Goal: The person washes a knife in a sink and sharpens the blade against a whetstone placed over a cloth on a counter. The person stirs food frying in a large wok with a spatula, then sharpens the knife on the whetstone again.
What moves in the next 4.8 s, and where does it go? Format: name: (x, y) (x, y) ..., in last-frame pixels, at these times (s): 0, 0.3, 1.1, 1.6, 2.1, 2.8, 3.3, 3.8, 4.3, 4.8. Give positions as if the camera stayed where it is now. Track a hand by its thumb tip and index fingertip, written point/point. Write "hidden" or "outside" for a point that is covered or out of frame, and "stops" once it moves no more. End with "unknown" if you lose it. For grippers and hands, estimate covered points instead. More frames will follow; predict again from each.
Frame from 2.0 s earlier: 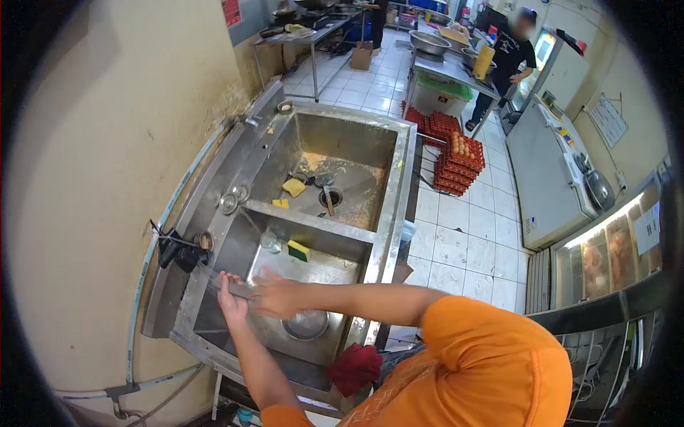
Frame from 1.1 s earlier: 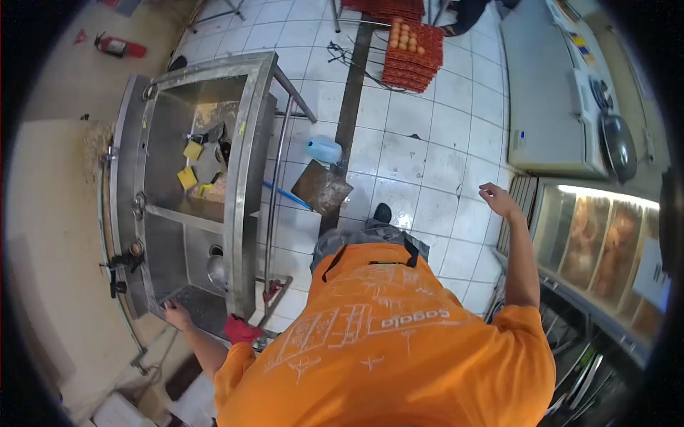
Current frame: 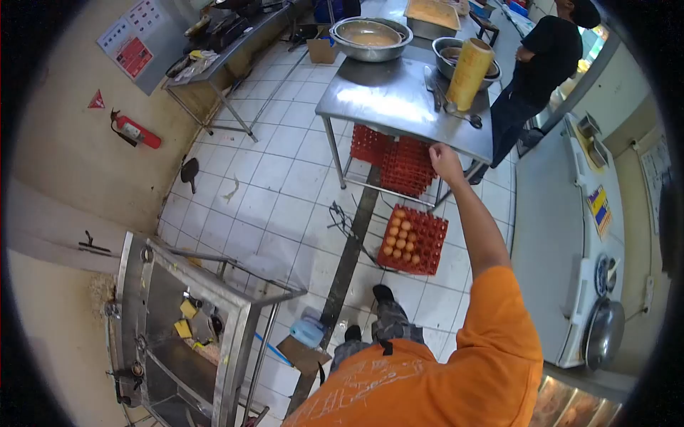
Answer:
black-handled kitchen knife: (433, 88) (429, 79) (404, 104) (264, 349) outside (144, 414) (150, 406) (143, 411) (137, 402) (155, 422)
left hand: (194, 406)/(192, 404) (250, 364)/(252, 366) (293, 421)/(301, 420) outside outside outside outside outside outside outside
right hand: (432, 149)/(438, 148) (430, 100)/(437, 93) (419, 127)/(427, 127) (300, 330)/(312, 332) (193, 425)/outside (146, 403)/(154, 405) (156, 393)/(151, 390) (146, 399)/(146, 393) (133, 392)/(137, 387) (155, 402)/(164, 403)

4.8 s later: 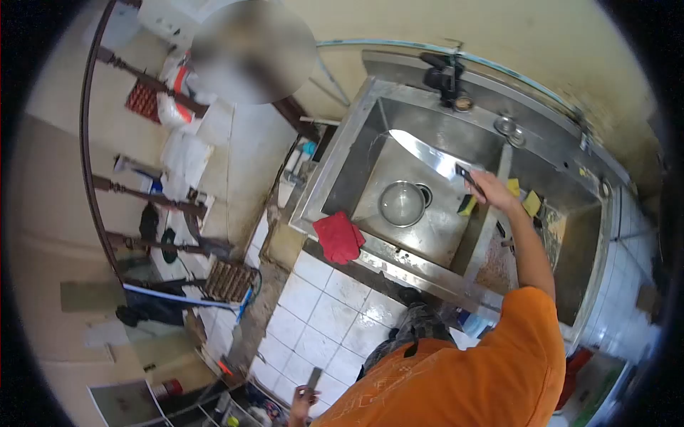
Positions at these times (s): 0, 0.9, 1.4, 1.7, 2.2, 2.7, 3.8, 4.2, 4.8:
black-handled kitchen knife: (436, 160) outside outside (583, 411) (611, 389) hidden hidden hidden hidden
grey rectangular whetstone: (313, 381) (464, 399) (537, 388) (567, 387) (631, 337) hidden hidden hidden hidden
left hand: (310, 390)/(309, 389) (364, 364)/(362, 360) (532, 385)/(529, 384) (562, 384)/(559, 383) (628, 334)/(623, 332) unknown
right hand: (472, 170)/(468, 186) outside outside (575, 421)/(576, 420) (605, 397)/(605, 397) unknown

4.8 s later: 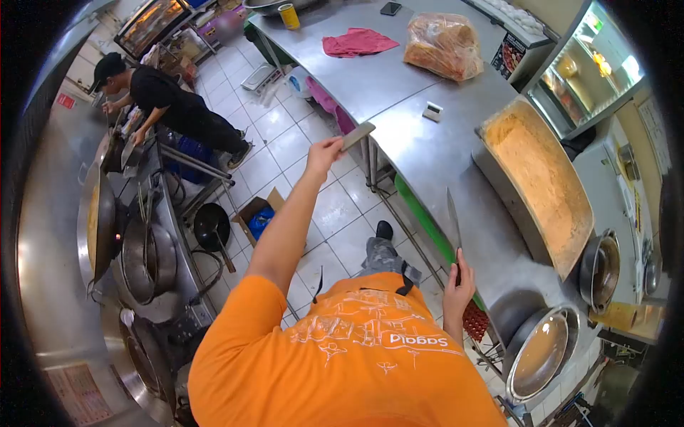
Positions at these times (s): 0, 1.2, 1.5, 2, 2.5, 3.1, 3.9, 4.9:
black-handled kitchen knife: (454, 224) (347, 70) (353, 67) (362, 68) (362, 72) (397, 83) (367, 43) (335, 45)
grey rectangular whetstone: (356, 136) (362, 74) (359, 76) (360, 77) (355, 74) (362, 67) (356, 42) (356, 42)
left hand: (341, 145)/(343, 145) (325, 79)/(339, 66) (332, 86)/(342, 76) (342, 85)/(345, 76) (346, 91)/(347, 78) (354, 76)/(354, 69) (334, 36)/(337, 30) (329, 51)/(337, 45)
right hand: (454, 266)/(461, 251) (356, 90)/(354, 76) (358, 88)/(357, 73) (365, 92)/(365, 76) (367, 92)/(366, 78) (391, 105)/(399, 95) (376, 60)/(375, 48) (352, 55)/(342, 46)

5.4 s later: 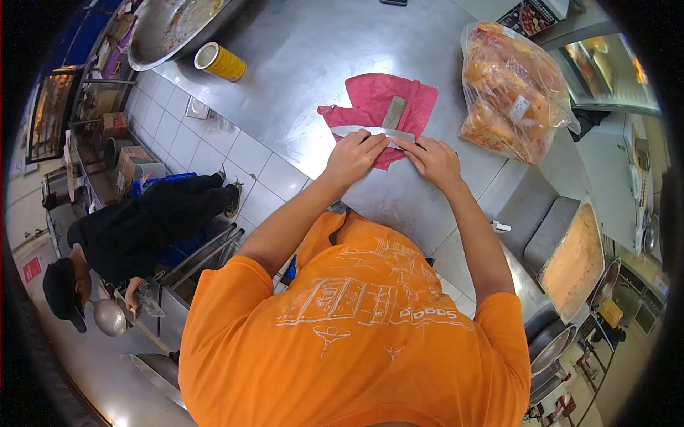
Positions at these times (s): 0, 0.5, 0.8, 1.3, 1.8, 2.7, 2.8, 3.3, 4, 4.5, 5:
black-handled kitchen knife: (376, 133) (413, 114) (392, 94) (389, 106) (403, 162) (384, 106) (390, 117) (420, 187) (385, 96) (398, 142) (424, 181)
left hand: (374, 154)/(386, 140) (403, 133)/(417, 126) (377, 104)/(391, 96) (378, 116)/(391, 109) (391, 174)/(405, 166) (370, 115)/(385, 107) (376, 127)/(391, 119) (405, 195)/(420, 191) (368, 102)/(384, 94) (382, 151)/(397, 144) (410, 195)/(423, 191)
right hand: (409, 153)/(397, 137) (428, 154)/(429, 135) (402, 129)/(403, 112) (400, 140)/(402, 123) (414, 201)/(416, 181) (398, 138)/(397, 120) (403, 151)/(402, 133) (428, 225)/(432, 207) (397, 126)/(396, 108) (408, 175)/(410, 157) (430, 222)/(435, 204)

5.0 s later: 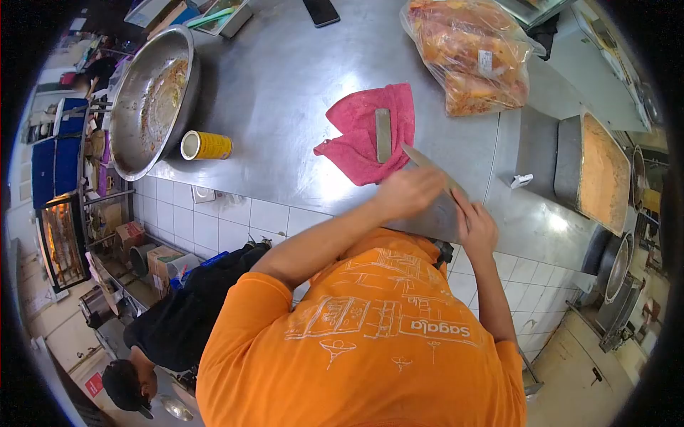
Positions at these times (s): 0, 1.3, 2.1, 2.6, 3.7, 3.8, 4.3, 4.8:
black-handled kitchen knife: (436, 173) (397, 151) (363, 115) (368, 137) (354, 117) (356, 113) (378, 142) (450, 193)
left hand: (429, 192)/(440, 183) (390, 167)/(399, 155) (350, 127)/(362, 115) (355, 149)/(366, 136) (338, 129)/(352, 115) (342, 129)/(354, 114) (370, 155)/(379, 143) (438, 203)/(449, 193)
right hand: (458, 208)/(455, 189) (423, 178)/(415, 163) (387, 138)/(380, 123) (392, 157)/(385, 143) (377, 137)/(369, 123) (379, 135)/(372, 122) (406, 164)/(397, 149) (472, 217)/(468, 202)

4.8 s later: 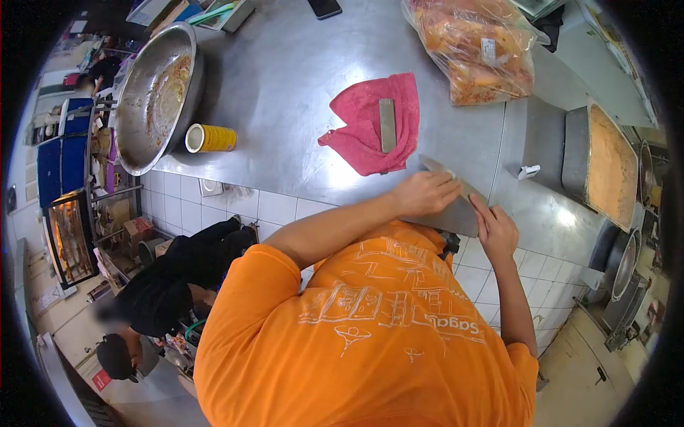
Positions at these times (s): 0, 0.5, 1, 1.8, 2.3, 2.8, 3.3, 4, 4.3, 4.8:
black-handled kitchen knife: (455, 183) (363, 101) (380, 123) (430, 141) (369, 112) (404, 145) (446, 164) (377, 123) (406, 151) (432, 162)
left hand: (443, 193)/(454, 182) (352, 112)/(361, 100) (369, 135)/(378, 120) (417, 153)/(424, 145) (355, 121)/(364, 110) (393, 156)/(402, 144) (435, 176)/(442, 169) (363, 131)/(373, 120) (392, 161)/(402, 150) (420, 172)/(425, 165)
right hand: (478, 208)/(473, 192) (390, 123)/(380, 107) (408, 140)/(399, 127) (455, 173)/(448, 155) (392, 132)/(386, 120) (428, 171)/(423, 155) (467, 198)/(465, 182) (403, 142)/(396, 130) (429, 175)/(422, 159) (453, 190)/(449, 173)

